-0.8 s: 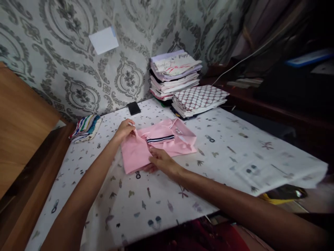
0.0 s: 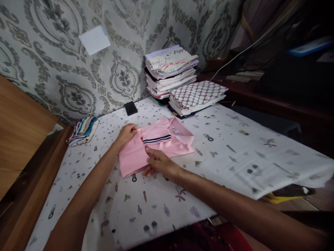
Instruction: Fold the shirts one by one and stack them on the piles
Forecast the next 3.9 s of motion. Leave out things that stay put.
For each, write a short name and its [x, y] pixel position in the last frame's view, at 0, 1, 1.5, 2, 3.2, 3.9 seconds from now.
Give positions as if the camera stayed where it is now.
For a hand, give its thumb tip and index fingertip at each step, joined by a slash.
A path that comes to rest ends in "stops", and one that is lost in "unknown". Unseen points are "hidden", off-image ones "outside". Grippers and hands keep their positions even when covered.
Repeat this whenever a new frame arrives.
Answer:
left hand: [136, 131]/[137, 132] [134, 131]/[135, 127] [120, 158]/[125, 149] [120, 185]/[131, 174] [116, 138]/[119, 136] [114, 141]/[113, 140]
right hand: [145, 161]/[141, 154] [149, 162]/[144, 152] [137, 160]/[130, 154] [135, 163]/[134, 165] [130, 145]/[131, 135] [129, 130]/[131, 126]

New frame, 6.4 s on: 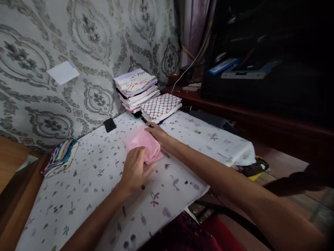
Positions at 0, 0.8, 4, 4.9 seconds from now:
pink collared shirt: [144, 145] [144, 146] [151, 104] [153, 106]
multicolor striped T-shirt: [61, 154] [61, 154] [61, 151] [89, 175]
left hand: [153, 160]/[150, 149] [144, 149]/[139, 139] [58, 159]/[57, 159] [81, 176]/[81, 181]
right hand: [145, 129]/[143, 124] [140, 139]/[135, 136] [146, 105]/[148, 102] [91, 183]/[88, 184]

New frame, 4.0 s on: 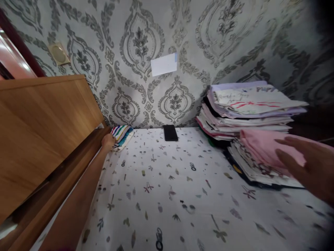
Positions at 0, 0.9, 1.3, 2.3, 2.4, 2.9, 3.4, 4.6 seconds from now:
pink collared shirt: [279, 149] [300, 158] stops
multicolor striped T-shirt: [120, 133] [132, 190] [143, 194] [139, 187] [138, 187] [146, 235] [126, 118] [156, 226]
left hand: [116, 139]/[115, 139] [129, 177]/[126, 181] [167, 231]/[176, 222] [121, 184]/[126, 181] [119, 182]/[126, 177] [93, 186]/[92, 186] [69, 89]/[61, 88] outside/[98, 250]
right hand: [275, 149]/[268, 140] [146, 216]/[140, 207] [186, 187]/[187, 179] [171, 199]/[171, 203] [168, 213]/[167, 215] outside [253, 62]/[288, 50] outside

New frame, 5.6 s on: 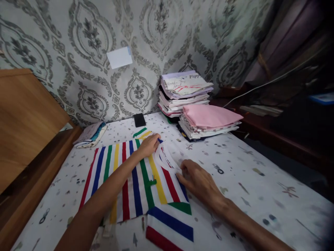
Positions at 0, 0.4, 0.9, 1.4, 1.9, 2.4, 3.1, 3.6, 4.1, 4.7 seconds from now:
left hand: [157, 143]/[161, 140] [133, 152]/[133, 144] [103, 151]/[101, 145] [108, 174]/[105, 162] [72, 143]/[85, 143] [60, 155]/[70, 147] [113, 185]/[115, 172] [91, 216]/[98, 193] [129, 190]/[135, 174] [104, 148]/[105, 145]
right hand: [180, 171]/[181, 172] [139, 149]/[140, 143] [141, 147]/[145, 139] [141, 148]/[145, 141] [119, 184]/[115, 179] outside [134, 201]/[127, 188] outside/[142, 246] [155, 199]/[146, 194] [142, 132]/[143, 130]

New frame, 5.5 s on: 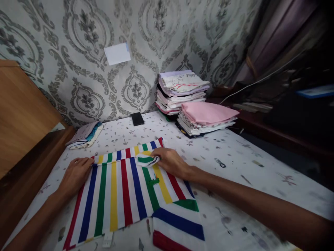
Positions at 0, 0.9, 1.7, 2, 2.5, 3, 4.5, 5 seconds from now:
multicolor striped T-shirt: [130, 188] [130, 187] [132, 188] [134, 188] [134, 188] [132, 189] [129, 174] [129, 175]
left hand: [91, 164]/[95, 164] [85, 168]/[86, 171] [101, 161]/[101, 153] [157, 176]/[156, 159] [150, 218]/[159, 196] [83, 241]/[97, 227] [88, 190]/[86, 185] [88, 191]/[84, 187]
right hand: [157, 159]/[149, 157] [162, 165]/[158, 165] [160, 143]/[156, 138] [157, 152]/[152, 145] [163, 155]/[157, 146] [210, 234]/[192, 224] [178, 169]/[174, 162] [180, 170]/[176, 161]

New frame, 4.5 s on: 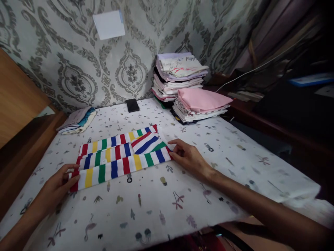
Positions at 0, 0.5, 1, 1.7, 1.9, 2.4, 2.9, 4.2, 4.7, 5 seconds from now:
right hand: [169, 151]/[167, 145] [172, 152]/[168, 144] [172, 154]/[170, 148] [142, 151]/[139, 139] [141, 152]/[137, 140] [128, 159]/[125, 151] [108, 172]/[106, 171] [163, 151]/[168, 145] [168, 153]/[175, 157] [156, 149]/[161, 153]

